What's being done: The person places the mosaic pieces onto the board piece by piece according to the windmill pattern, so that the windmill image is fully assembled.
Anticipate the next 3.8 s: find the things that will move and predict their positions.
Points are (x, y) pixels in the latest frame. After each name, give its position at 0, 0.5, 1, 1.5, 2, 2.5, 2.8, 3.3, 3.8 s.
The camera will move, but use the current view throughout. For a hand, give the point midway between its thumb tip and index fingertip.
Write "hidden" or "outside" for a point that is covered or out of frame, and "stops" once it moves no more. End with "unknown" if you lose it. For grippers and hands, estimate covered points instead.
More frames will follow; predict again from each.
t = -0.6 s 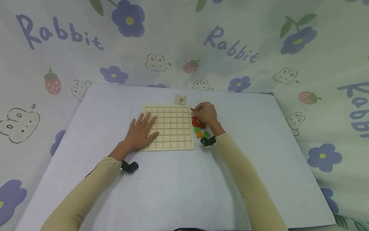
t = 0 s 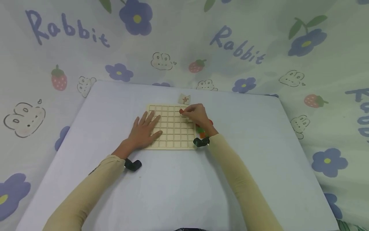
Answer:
red quarter-circle tile: (182, 112) (173, 111) (171, 113) stops
right hand: (179, 114) (170, 115) (169, 113) (167, 114) (187, 111) (203, 119) (202, 121) (200, 123) (197, 121)

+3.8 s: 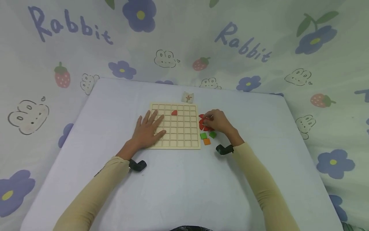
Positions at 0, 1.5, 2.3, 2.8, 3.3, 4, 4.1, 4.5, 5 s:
red quarter-circle tile: (205, 119) (175, 117) stops
red quarter-circle tile: hidden (202, 116) (202, 116) (202, 117) (202, 117) (190, 117) (187, 118) (181, 118) (181, 119)
right hand: (200, 120) (171, 117) (169, 119) (181, 117) (200, 117) (188, 115) (185, 115) (178, 116) (177, 117)

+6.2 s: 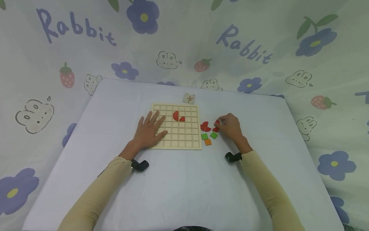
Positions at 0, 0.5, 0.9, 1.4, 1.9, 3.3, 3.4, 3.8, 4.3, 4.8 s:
red quarter-circle tile: (217, 123) (203, 116) (205, 116) (204, 113) (192, 115) (188, 119) stops
red quarter-circle tile: (216, 130) (216, 130) (216, 130) (216, 130) hidden hidden hidden (220, 132) (218, 132) (196, 121)
right hand: (214, 122) (208, 118) (201, 115) (199, 113) (188, 115) (205, 126) (208, 127) (216, 134) (214, 134) (192, 122)

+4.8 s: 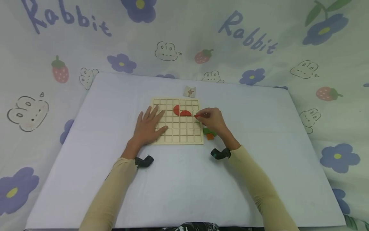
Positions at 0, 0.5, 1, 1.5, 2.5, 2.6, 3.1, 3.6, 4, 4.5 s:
red quarter-circle tile: (197, 116) (182, 119) stops
red quarter-circle tile: hidden hidden hidden hidden (208, 123) (209, 123) (206, 126) (205, 121) (192, 122) (182, 126)
red quarter-circle tile: (205, 124) (205, 124) (205, 124) (205, 124) (205, 124) (206, 128) (207, 140) stops
green square tile: (206, 131) (206, 131) (206, 131) (206, 131) (206, 131) (208, 133) (213, 143) stops
orange square tile: (210, 137) (210, 137) (210, 137) (210, 137) (210, 137) (211, 139) (220, 149) stops
right hand: (194, 117) (179, 118) (181, 117) (197, 118) (204, 123) (205, 123) (203, 126) (200, 123) (188, 122) (180, 125)

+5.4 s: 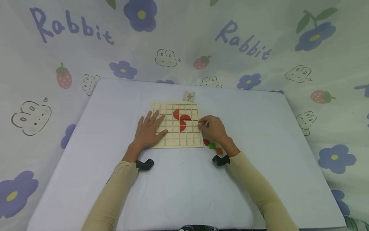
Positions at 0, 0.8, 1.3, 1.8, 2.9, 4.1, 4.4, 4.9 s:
red quarter-circle tile: hidden (216, 125) (195, 124) (178, 123) stops
red quarter-circle tile: (206, 142) (206, 142) (206, 142) (206, 142) hidden (206, 142) (206, 142) (199, 129)
right hand: (196, 124) (209, 128) (190, 123) (176, 120) (171, 124) (201, 140) (203, 144) (193, 132)

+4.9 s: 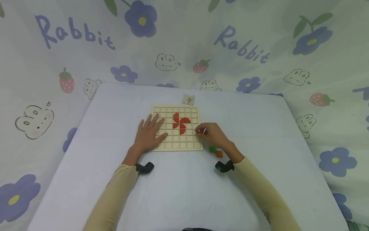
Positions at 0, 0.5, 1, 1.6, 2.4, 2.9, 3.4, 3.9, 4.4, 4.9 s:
red quarter-circle tile: (198, 132) (174, 123) (168, 124) stops
green square tile: (218, 143) (218, 143) (218, 143) (218, 143) (218, 143) (218, 143) (215, 139) (184, 131) (176, 131) (175, 132)
right hand: (193, 134) (170, 121) (162, 124) (163, 126) (203, 135) (214, 146) (210, 142) (180, 134) (171, 134) (171, 135)

